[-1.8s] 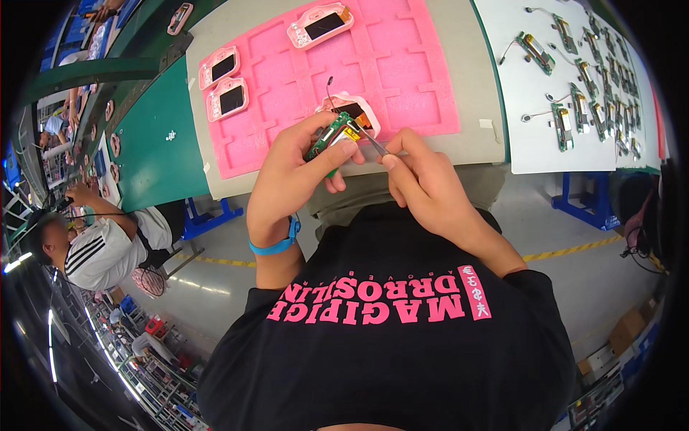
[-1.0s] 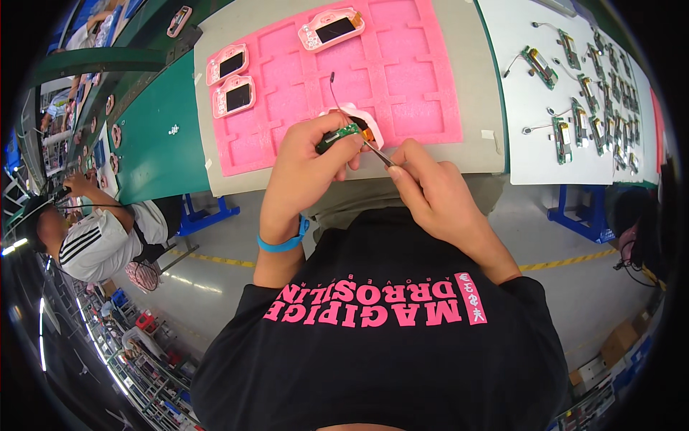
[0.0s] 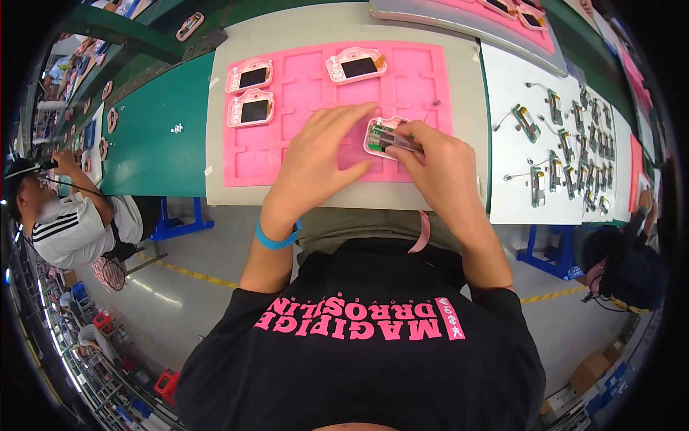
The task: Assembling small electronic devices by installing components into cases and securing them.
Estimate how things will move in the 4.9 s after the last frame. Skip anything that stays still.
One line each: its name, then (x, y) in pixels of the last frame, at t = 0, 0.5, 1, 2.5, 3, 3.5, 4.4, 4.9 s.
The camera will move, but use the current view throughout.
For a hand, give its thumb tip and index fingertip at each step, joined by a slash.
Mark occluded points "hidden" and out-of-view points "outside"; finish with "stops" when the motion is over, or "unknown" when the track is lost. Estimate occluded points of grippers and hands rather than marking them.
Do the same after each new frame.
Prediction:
metal tweezers: (401, 140) (408, 130) (458, 146) (399, 199) (415, 167) (388, 182) (371, 174) (374, 174)
pink case with screen: (392, 137) (389, 130) outside stops
green circuit board with battery: hidden hidden hidden (366, 207) (357, 137) (350, 127) (338, 163) (341, 162)
left hand: (362, 157)/(369, 107) (372, 162)/(375, 113) (287, 23)/outside (376, 203)/(387, 202) (365, 139)/(363, 142) (365, 135)/(364, 122) (348, 165)/(352, 163) (352, 162)/(358, 161)
right hand: (401, 152)/(404, 136) (401, 149)/(410, 134) (452, 156)/(454, 150) (388, 209)/(379, 199) (418, 180)/(398, 170) (390, 176)/(374, 182) (383, 192)/(380, 192) (389, 192)/(389, 189)

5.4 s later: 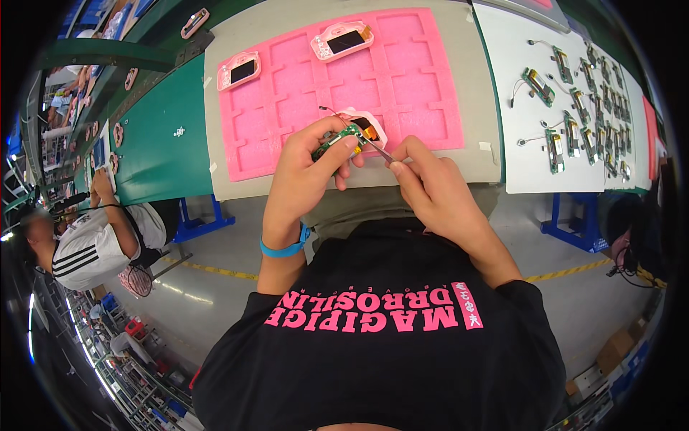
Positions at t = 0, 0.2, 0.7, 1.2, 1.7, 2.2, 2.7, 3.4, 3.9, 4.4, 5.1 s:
metal tweezers: (380, 152) (380, 152) (425, 142) (400, 128) (401, 115) (405, 103) (460, 114) (555, 89) (499, 109) (416, 143) (409, 164)
pink case with screen: (361, 128) (361, 128) (361, 128) (361, 128) (394, 109) (395, 108) (358, 93) outside stops
pink case with screen: (342, 41) (342, 41) (342, 41) (342, 41) (342, 41) (342, 41) (342, 41) (347, 41) (377, 127) stops
green circuit board with battery: (338, 141) (338, 141) (380, 143) (381, 129) (387, 113) (390, 108) (369, 89) outside stops
green circuit board with battery: (538, 87) (538, 87) (538, 87) (538, 87) (538, 87) (538, 87) (538, 87) (536, 89) (419, 152) (343, 118) (352, 100)
left hand: (352, 141)/(360, 137) (352, 140)/(360, 135) (386, 116)/(393, 116) (371, 85)/(397, 96) (372, 133)/(377, 81) (380, 134)/(377, 89) (330, 120)/(322, 72) (349, 68)/(347, 58) (410, 169)/(417, 153) (345, 101)/(355, 118) (377, 106)/(362, 100)
right hand: (398, 170)/(398, 167) (401, 167)/(400, 165) (426, 164)/(419, 152) (408, 141)/(404, 123) (411, 125)/(412, 113) (414, 118)/(414, 105) (448, 129)/(456, 124) (547, 103)/(554, 99) (422, 180)/(433, 160) (422, 168)/(412, 148) (410, 143)/(399, 153)

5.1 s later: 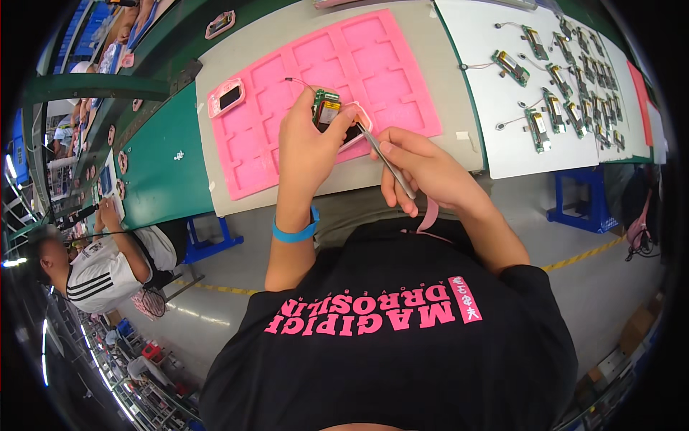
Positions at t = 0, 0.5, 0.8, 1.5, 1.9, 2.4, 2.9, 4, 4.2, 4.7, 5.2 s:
metal tweezers: (389, 164) (380, 159) (368, 149) (374, 153) (369, 156) (370, 157) (386, 159) (406, 111) (400, 111) (399, 119) (444, 112)
pink case with screen: (349, 129) (349, 129) (349, 129) (349, 129) (349, 129) (349, 129) (349, 129) (360, 116) (358, 122) (353, 125) (296, 138)
green circuit board with battery: (327, 111) (323, 117) (325, 144) (317, 134) (324, 150) (324, 154) (332, 134) (355, 119) (353, 122) (349, 126) (293, 139)
left hand: (353, 114)/(339, 109) (347, 124)/(337, 117) (344, 153)/(344, 141) (350, 136)/(342, 120) (342, 154)/(345, 141) (345, 156)/(352, 146) (362, 142)/(367, 142) (371, 136)/(363, 95) (374, 139)/(364, 101) (377, 142)/(363, 108) (342, 155)/(327, 116)
right hand: (387, 144)/(378, 155) (380, 149)/(374, 159) (382, 161)/(378, 167) (387, 166)/(382, 171) (386, 169)/(383, 171) (386, 173)/(388, 171) (399, 171)/(398, 171) (399, 133)/(403, 120) (400, 130)/(404, 116) (403, 129)/(401, 115) (429, 125)/(433, 112)

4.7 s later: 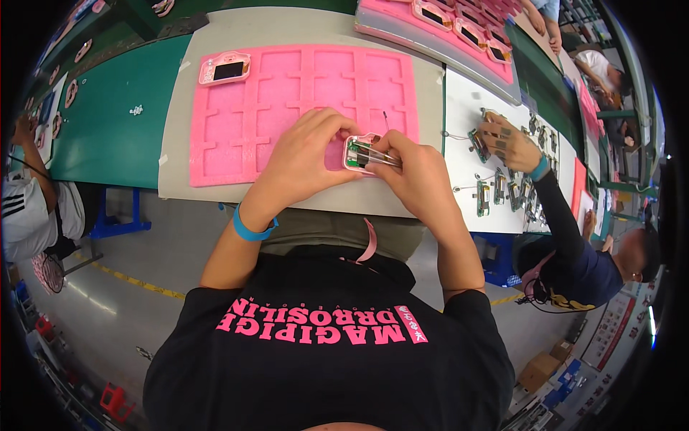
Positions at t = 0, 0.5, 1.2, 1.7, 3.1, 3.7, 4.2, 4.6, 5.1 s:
metal tweezers: (379, 157) (417, 164) (483, 152) (482, 147) (381, 184) (353, 187) stops
pink case with screen: (369, 154) (349, 152) outside stops
pink case with screen: (225, 69) (225, 69) (222, 73) (226, 81) hidden (370, 146) stops
green circuit board with battery: (365, 154) (351, 150) outside stops
green circuit board with battery: (479, 145) (479, 145) (475, 141) (475, 146) (340, 121) (325, 122) (322, 122) (323, 123) (312, 145)
left hand: (354, 171)/(355, 137) (325, 174)/(326, 132) (221, 111)/(229, 86) (231, 97)/(232, 88) (342, 128)/(334, 132) (335, 136)/(334, 123) (335, 135)/(333, 120) (335, 134)/(333, 118) (326, 149)/(327, 134)
right hand: (378, 167)/(382, 155) (401, 171)/(408, 161) (473, 157)/(478, 147) (473, 151)/(480, 145) (389, 188)/(372, 182) (353, 170)/(340, 179) (352, 172)/(339, 181) (349, 169)/(337, 177) (350, 180)/(343, 187)

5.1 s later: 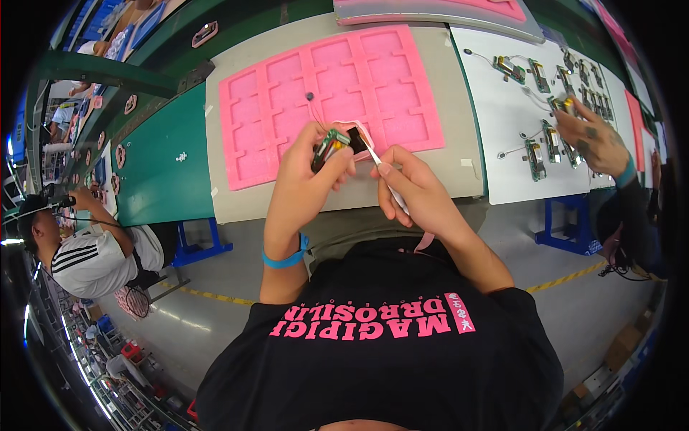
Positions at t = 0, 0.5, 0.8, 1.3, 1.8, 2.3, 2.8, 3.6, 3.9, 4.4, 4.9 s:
metal tweezers: (386, 178) (378, 166) (379, 168) (379, 171) (379, 170) (380, 170) (379, 171) (439, 159) (400, 161) (418, 134) (434, 109)
pink case with screen: (354, 140) (354, 140) (354, 140) (354, 140) (354, 140) (354, 140) (354, 140) (378, 143) (379, 139) (365, 134) (328, 121)
green circuit board with battery: (329, 149) (340, 161) (341, 163) (341, 164) (343, 163) (344, 162) (343, 164) (363, 160) (381, 157) (364, 134) (331, 121)
left hand: (347, 148)/(345, 134) (358, 167)/(365, 157) (360, 167)/(367, 158) (360, 167)/(367, 157) (360, 165)/(367, 156) (360, 166)/(367, 156) (361, 168)/(368, 154) (366, 136)/(379, 132) (371, 134)/(387, 124) (376, 152)/(373, 104) (341, 141)/(327, 102)
right hand: (381, 172)/(376, 180) (390, 183)/(392, 183) (389, 187)/(393, 183) (389, 192)/(396, 187) (391, 187)/(396, 183) (390, 188)/(396, 185) (392, 187)/(397, 189) (438, 177)/(440, 169) (399, 166)/(391, 142) (396, 145)/(398, 129) (414, 127)/(420, 104)

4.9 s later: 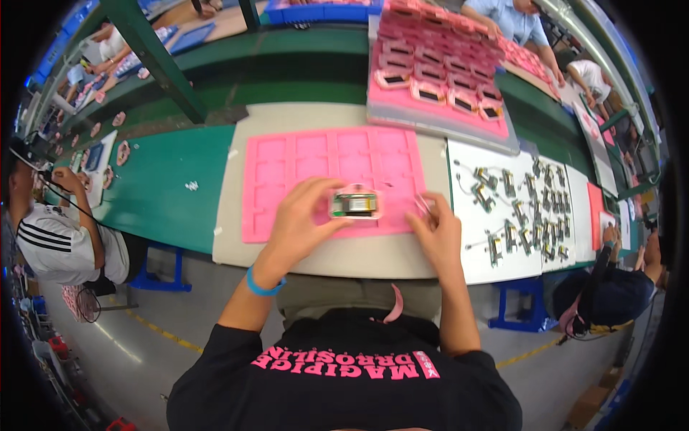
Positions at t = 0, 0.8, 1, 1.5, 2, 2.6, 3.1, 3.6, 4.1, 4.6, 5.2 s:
metal tweezers: (424, 207) (441, 192) (445, 189) (454, 181) stops
pink case with screen: (354, 204) (295, 76) stops
green circuit board with battery: (354, 204) (295, 76) stops
pink foam tray: (334, 181) (343, 185) (349, 182) (348, 213) (374, 210) (583, 123) (577, 86) stops
pink foam tray filled with cases: (439, 86) (439, 86) (439, 86) (439, 86) (439, 86) (439, 86) (439, 86) (432, 85) (429, 93) (309, 183) (320, 186)
left hand: (347, 219)/(345, 186) (335, 129)/(332, 129) (329, 123)/(331, 127) (316, 139)/(325, 145) (293, 123)/(304, 125) (278, 127)/(283, 127) (282, 110)/(285, 114) (350, 78)/(349, 80) (340, 86)/(342, 98) (211, 198)/(217, 202) (340, 136)/(341, 123)
right hand: (405, 219)/(412, 201) (429, 182)/(439, 160) (423, 170)/(419, 157) (428, 228)/(430, 209) (462, 228)/(451, 219) (571, 148)/(567, 143) (537, 102)/(530, 102) (491, 109)/(487, 112) (489, 120)/(487, 123) (402, 201)/(398, 198) (482, 82)/(477, 87)

